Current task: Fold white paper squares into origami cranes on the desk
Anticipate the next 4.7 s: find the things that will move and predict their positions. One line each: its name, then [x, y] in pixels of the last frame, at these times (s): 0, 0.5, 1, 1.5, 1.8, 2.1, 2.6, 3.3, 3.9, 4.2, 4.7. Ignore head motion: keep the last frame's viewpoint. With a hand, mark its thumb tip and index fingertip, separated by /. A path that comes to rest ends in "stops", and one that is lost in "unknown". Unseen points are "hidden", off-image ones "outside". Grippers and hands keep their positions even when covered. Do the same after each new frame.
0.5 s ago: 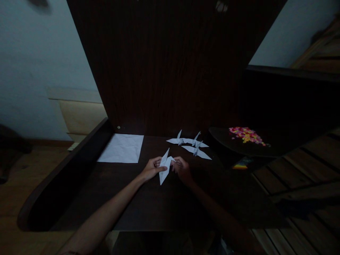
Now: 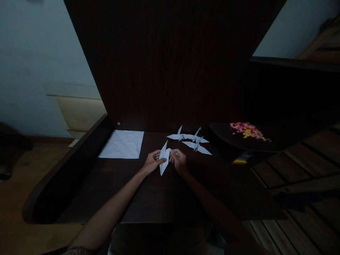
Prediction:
white origami crane: [165, 158] [166, 156] [167, 154] [168, 153] [167, 154] [166, 155] [167, 155] [168, 156] [168, 156] [167, 154] [165, 151]
left hand: [168, 160]/[166, 154] [169, 159]/[166, 153] [168, 155]/[166, 151] [168, 153]/[164, 151] [167, 152]/[165, 146] [167, 155]/[166, 146] [167, 157]/[167, 152] [167, 158]/[168, 152] [165, 159]/[168, 150] [164, 156]/[167, 151] [163, 153]/[165, 150]
right hand: [172, 151]/[170, 155] [172, 150]/[171, 152] [169, 153]/[170, 157] [172, 152]/[170, 153] [171, 153]/[168, 152] [174, 151]/[171, 152] [172, 154]/[178, 147] [171, 155]/[172, 151] [174, 153]/[175, 151] [173, 153]/[173, 152] [171, 156]/[170, 154]

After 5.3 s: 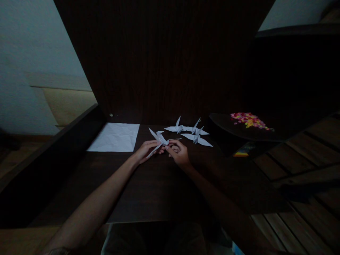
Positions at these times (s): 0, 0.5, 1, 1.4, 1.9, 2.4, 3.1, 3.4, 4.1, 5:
left hand: [161, 144]/[164, 145] [162, 146]/[163, 144] [164, 149]/[162, 154] [162, 148]/[162, 153] [164, 151]/[162, 139] [163, 145]/[161, 137] [162, 143]/[163, 141] [163, 145]/[165, 142] [162, 145]/[161, 141] [162, 146]/[161, 143]

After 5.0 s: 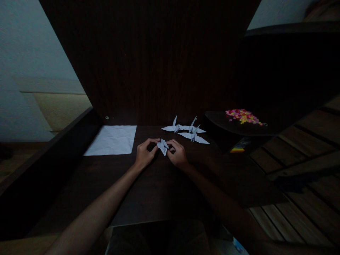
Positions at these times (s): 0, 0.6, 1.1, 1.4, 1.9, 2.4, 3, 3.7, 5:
left hand: [160, 146]/[159, 144] [162, 149]/[161, 147] [163, 148]/[157, 135] [162, 147]/[160, 135] [162, 145]/[160, 137] [161, 145]/[160, 139] [162, 146]/[158, 143] [160, 144]/[153, 135] [163, 148]/[158, 135]
right hand: [166, 149]/[163, 146] [163, 149]/[165, 146] [164, 148]/[164, 145] [164, 147]/[162, 142] [166, 146]/[161, 138] [166, 148]/[159, 140] [168, 146]/[160, 140] [164, 152]/[160, 144] [167, 145]/[166, 137]

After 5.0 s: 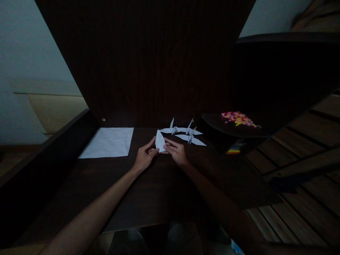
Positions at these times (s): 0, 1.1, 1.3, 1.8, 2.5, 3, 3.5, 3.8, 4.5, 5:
white origami crane: [160, 143] [160, 145] [160, 146] [160, 146] [161, 147] [160, 146] [160, 148] [159, 149] stops
left hand: [160, 150]/[155, 137] [157, 150]/[159, 148] [156, 151]/[158, 146] [159, 148]/[156, 145] [156, 146]/[162, 146] [160, 150]/[156, 135] [158, 151]/[160, 147] [156, 145]/[159, 147] [162, 150]/[157, 142] [162, 151]/[158, 143]
right hand: [164, 147]/[163, 139] [164, 146]/[163, 147] [163, 148]/[164, 145] [163, 147]/[167, 139] [163, 146]/[163, 144] [162, 148]/[162, 141] [166, 145]/[162, 149] [161, 149]/[164, 145] [162, 149]/[167, 140] [161, 150]/[165, 148]

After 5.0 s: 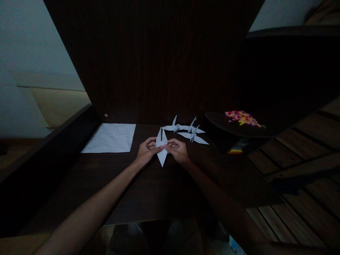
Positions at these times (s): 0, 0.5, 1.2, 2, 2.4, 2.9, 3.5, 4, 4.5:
white origami crane: [161, 148] [165, 155] [162, 153] [162, 154] [163, 149] [162, 148] [163, 149] stops
left hand: [164, 148]/[160, 140] [168, 157]/[171, 148] [166, 155]/[165, 148] [165, 155]/[164, 152] [164, 150]/[162, 147] [161, 145]/[160, 142] [162, 148]/[159, 145] [163, 151]/[159, 139] [164, 152]/[159, 143]
right hand: [163, 147]/[167, 145] [170, 143]/[167, 143] [170, 146]/[171, 143] [169, 145]/[172, 140] [165, 147]/[167, 146] [166, 146]/[166, 145] [169, 144]/[169, 142] [165, 147]/[165, 144] [164, 147]/[165, 144]

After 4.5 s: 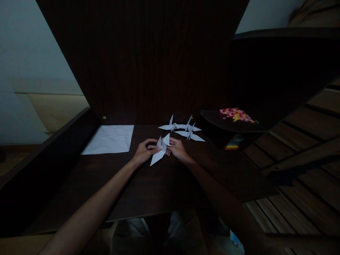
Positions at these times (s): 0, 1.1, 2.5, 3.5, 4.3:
right hand: [162, 145]/[162, 142] [167, 138]/[166, 143] [166, 141]/[167, 143] stops

